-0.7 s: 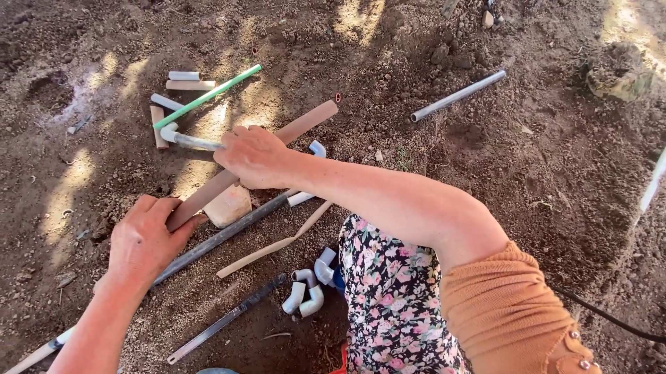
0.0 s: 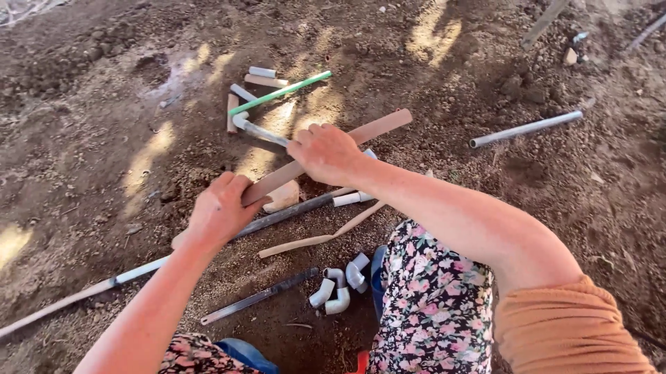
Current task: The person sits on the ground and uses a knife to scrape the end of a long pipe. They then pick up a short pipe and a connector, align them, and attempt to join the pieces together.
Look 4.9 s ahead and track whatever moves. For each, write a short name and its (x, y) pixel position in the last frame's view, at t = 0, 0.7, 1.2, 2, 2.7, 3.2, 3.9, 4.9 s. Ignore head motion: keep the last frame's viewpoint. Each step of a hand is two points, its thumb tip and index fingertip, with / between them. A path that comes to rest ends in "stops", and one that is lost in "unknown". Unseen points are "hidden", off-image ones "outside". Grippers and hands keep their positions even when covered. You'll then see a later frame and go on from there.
long brown pipe: (290, 171) (300, 172) (309, 172) (298, 174) (304, 173) (298, 165) (309, 168) (308, 166)
left hand: (263, 205)/(249, 191) (267, 205)/(260, 192) (278, 203)/(266, 187) (266, 202)/(250, 188) (274, 204)/(254, 193) (251, 203)/(241, 184) (256, 205)/(247, 193) (260, 199)/(241, 192)
right hand: (302, 153)/(304, 153) (290, 172)/(295, 173) (283, 177)/(286, 176) (268, 180)/(283, 173) (279, 175)/(282, 177) (290, 160)/(290, 162) (294, 170)/(297, 170) (295, 160)/(300, 162)

